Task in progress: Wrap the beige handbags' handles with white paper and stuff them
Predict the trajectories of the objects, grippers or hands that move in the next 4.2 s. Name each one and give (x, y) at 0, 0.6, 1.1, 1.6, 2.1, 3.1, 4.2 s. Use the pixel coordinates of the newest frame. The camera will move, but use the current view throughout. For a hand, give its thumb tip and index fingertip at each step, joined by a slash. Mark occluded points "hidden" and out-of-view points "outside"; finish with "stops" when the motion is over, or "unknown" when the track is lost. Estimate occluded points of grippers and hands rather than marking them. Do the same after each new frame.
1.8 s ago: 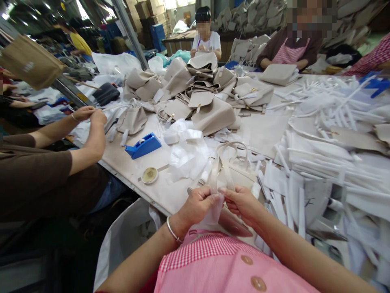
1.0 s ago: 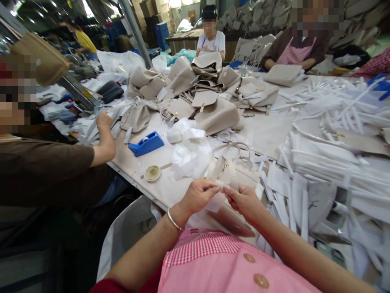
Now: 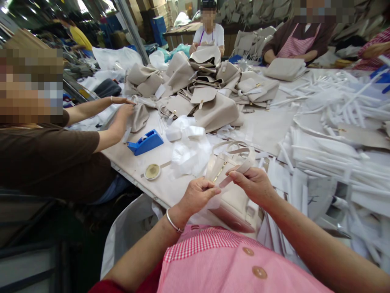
beige handbag: (235, 195) (234, 195) (234, 196) (235, 196) (237, 199) (242, 203) (239, 198)
long white wrapping sleeve: (210, 204) (214, 206) (217, 206) (219, 196) (220, 189) (225, 193) (219, 190)
left hand: (220, 190)/(219, 193) (218, 191)/(220, 195) (221, 193)/(224, 198) (219, 182)/(221, 180) (217, 178)/(220, 179) (221, 185)/(222, 189) (219, 179)/(221, 181)
right hand: (228, 175)/(225, 177) (224, 175)/(218, 178) (220, 170)/(217, 173) (231, 165)/(227, 170) (236, 153)/(227, 156) (241, 157)/(231, 159) (228, 172)/(221, 171)

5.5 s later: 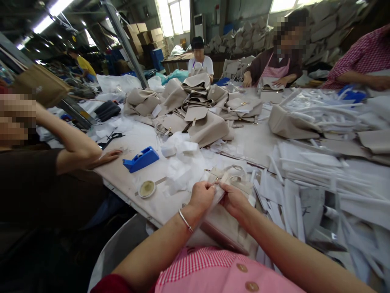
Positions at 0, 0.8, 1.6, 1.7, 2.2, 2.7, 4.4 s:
beige handbag: (230, 213) (230, 214) (225, 216) (227, 217) (217, 199) (227, 214) (221, 225)
long white wrapping sleeve: (216, 198) (212, 202) (216, 197) (216, 196) (221, 193) (217, 194) (207, 209)
left hand: (215, 188)/(217, 190) (211, 203)/(211, 209) (213, 199)/(213, 208) (212, 200)/(213, 208) (213, 208)/(214, 206) (215, 198)/(217, 205) (210, 198)/(209, 208)
right hand: (220, 183)/(219, 182) (224, 183)/(224, 183) (228, 173)/(227, 174) (226, 174)/(226, 174) (225, 178)/(222, 175) (225, 173)/(226, 171) (207, 187)/(205, 187)

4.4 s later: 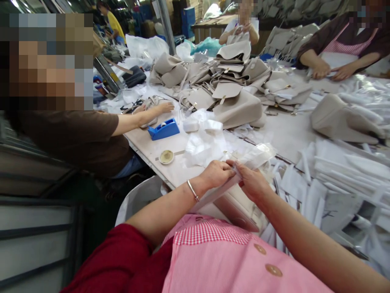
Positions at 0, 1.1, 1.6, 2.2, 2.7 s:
beige handbag: (242, 197) (242, 196) (246, 191) (253, 196) (246, 189)
long white wrapping sleeve: (230, 181) (236, 170) (235, 168) (258, 148) (247, 158)
left hand: (235, 172)/(232, 181) (231, 179)/(228, 188) (225, 181)/(216, 191) (252, 167)/(244, 142) (213, 184)/(214, 193)
right hand: (234, 161)/(231, 161) (248, 151)/(243, 150) (259, 144)/(258, 143) (245, 156)/(239, 160) (275, 133)/(264, 134)

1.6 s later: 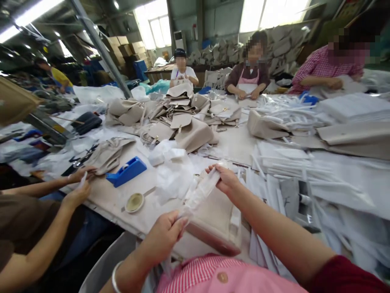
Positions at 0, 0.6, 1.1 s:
beige handbag: (217, 215) (212, 226) (210, 217)
long white wrapping sleeve: (197, 197) (205, 175) (204, 185)
left hand: (187, 219)/(181, 234) (204, 195)/(195, 171) (179, 226)/(186, 233)
right hand: (213, 165)/(212, 164) (195, 187)/(193, 192) (217, 155)/(211, 158)

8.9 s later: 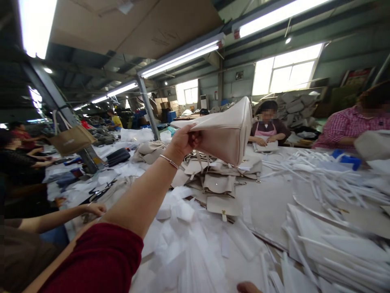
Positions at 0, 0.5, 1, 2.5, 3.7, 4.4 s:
beige handbag: (222, 132) outside outside outside outside outside
left hand: (198, 123)/(194, 132) (193, 223)/(184, 228) outside outside outside/(196, 277) outside

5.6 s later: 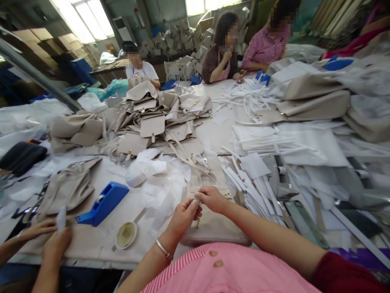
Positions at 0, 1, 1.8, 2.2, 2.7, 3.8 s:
beige handbag: (212, 213) (213, 216) (202, 227) (199, 225) (202, 221) (205, 222)
small white wrapping sheet: (255, 165) (227, 161) (185, 199) (183, 199) (186, 198) (190, 206)
left hand: (199, 201)/(201, 206) (188, 200)/(190, 200) (184, 202)/(180, 204) (179, 202)/(182, 197) (185, 200)/(192, 202) (192, 208)/(196, 215)
right hand: (196, 195)/(201, 201) (228, 163)/(227, 163) (183, 200)/(181, 201) (182, 197)/(184, 200) (186, 199)/(187, 201) (191, 204)/(191, 202)

